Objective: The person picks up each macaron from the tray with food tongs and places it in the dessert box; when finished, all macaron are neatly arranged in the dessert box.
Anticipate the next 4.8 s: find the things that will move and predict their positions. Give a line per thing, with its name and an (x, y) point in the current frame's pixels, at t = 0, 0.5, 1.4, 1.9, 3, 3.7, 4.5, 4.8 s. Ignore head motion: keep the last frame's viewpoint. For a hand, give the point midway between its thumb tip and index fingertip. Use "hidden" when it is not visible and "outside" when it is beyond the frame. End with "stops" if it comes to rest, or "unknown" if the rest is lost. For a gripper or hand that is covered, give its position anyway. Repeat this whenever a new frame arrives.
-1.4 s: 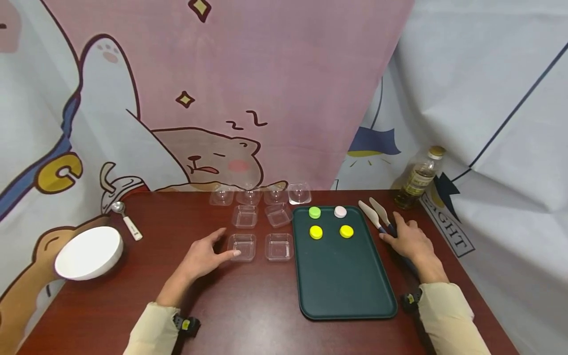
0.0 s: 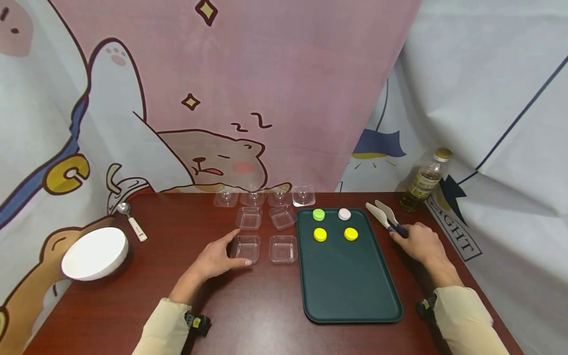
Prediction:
food tongs with white tips and dark handle: (393, 226) (394, 220) (364, 225) (350, 226) (345, 230) (344, 227) (323, 229) (317, 234)
green macaron: (319, 215) (319, 215) (319, 215) (319, 215) (319, 213) (315, 210) (293, 212) (286, 219)
right hand: (402, 234) (405, 229) (376, 231) (362, 233) (358, 236) (355, 234) (336, 236) (329, 240)

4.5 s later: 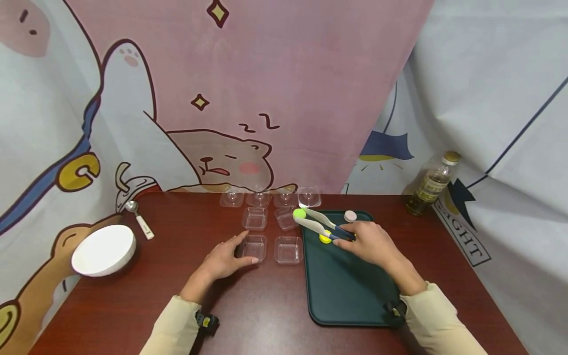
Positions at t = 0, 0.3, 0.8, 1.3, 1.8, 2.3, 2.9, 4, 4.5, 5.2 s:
food tongs with white tips and dark handle: (330, 230) (324, 235) (312, 242) (299, 249) (291, 253) (288, 254) (287, 254) (325, 236) (370, 231) (382, 232)
green macaron: (299, 213) (292, 220) (278, 227) (265, 237) (254, 243) (253, 244) (254, 246) stops
right hand: (342, 238) (335, 242) (323, 251) (309, 256) (300, 260) (298, 260) (298, 260) (336, 242) (381, 237) (393, 238)

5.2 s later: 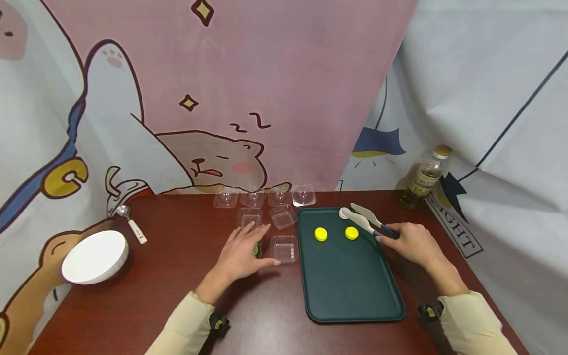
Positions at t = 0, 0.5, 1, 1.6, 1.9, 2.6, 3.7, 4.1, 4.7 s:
food tongs with white tips and dark handle: (376, 228) (375, 229) (374, 229) (375, 229) (374, 228) (365, 229) (341, 244) (336, 249) (327, 256)
pale pink macaron: (344, 213) (344, 213) (345, 212) (345, 210) (342, 210) (331, 209) (305, 227) (299, 234) (289, 242)
right hand: (388, 234) (385, 234) (385, 235) (386, 234) (385, 233) (376, 233) (353, 249) (346, 254) (338, 261)

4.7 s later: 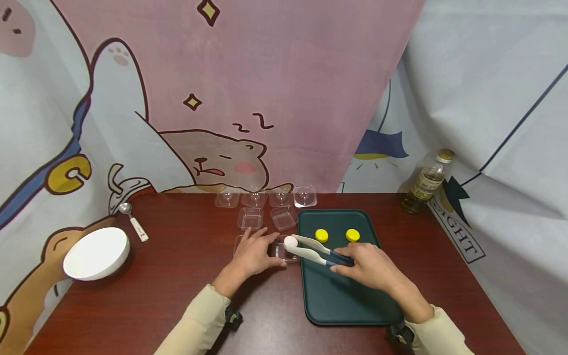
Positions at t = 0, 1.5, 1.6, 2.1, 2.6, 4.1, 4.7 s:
food tongs with white tips and dark handle: (328, 257) (326, 256) (328, 254) (344, 248) (352, 249) stops
right hand: (338, 263) (337, 261) (339, 260) (355, 254) (362, 255) stops

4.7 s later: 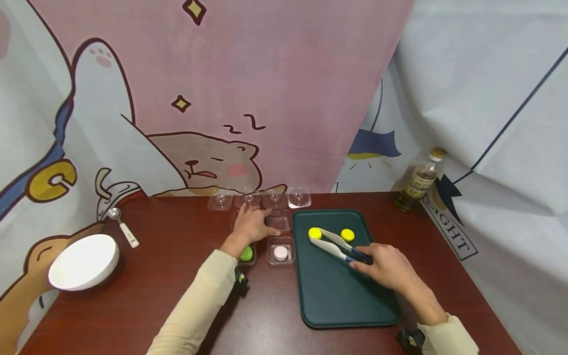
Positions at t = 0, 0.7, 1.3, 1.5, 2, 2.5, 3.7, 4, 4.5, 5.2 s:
food tongs with white tips and dark handle: (348, 253) (342, 243) (332, 237) (329, 235) (323, 234) (316, 234) (313, 234) (313, 234) (330, 233) (367, 240)
yellow macaron: (315, 233) (308, 224) (298, 218) (296, 217) (292, 218) (285, 219) (281, 220) stops
right hand: (358, 258) (353, 248) (343, 241) (339, 239) (332, 239) (325, 238) (323, 240) (323, 239) (340, 238) (378, 246)

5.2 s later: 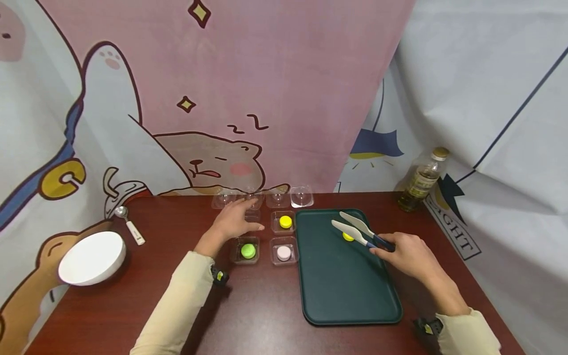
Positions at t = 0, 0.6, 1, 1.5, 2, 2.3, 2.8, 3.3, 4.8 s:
food tongs with white tips and dark handle: (369, 239) (378, 248) (380, 251) (381, 254) (377, 251) (368, 244) (341, 226) (321, 218) (279, 221)
yellow macaron: (348, 237) (348, 237) (348, 237) (349, 233) (345, 230) (336, 224) (310, 210) (290, 202) (250, 214)
left hand: (266, 213) (242, 217) (245, 219) (248, 219) stops
right hand: (380, 245) (388, 254) (390, 259) (391, 261) (386, 257) (378, 248) (352, 230) (331, 222) (290, 229)

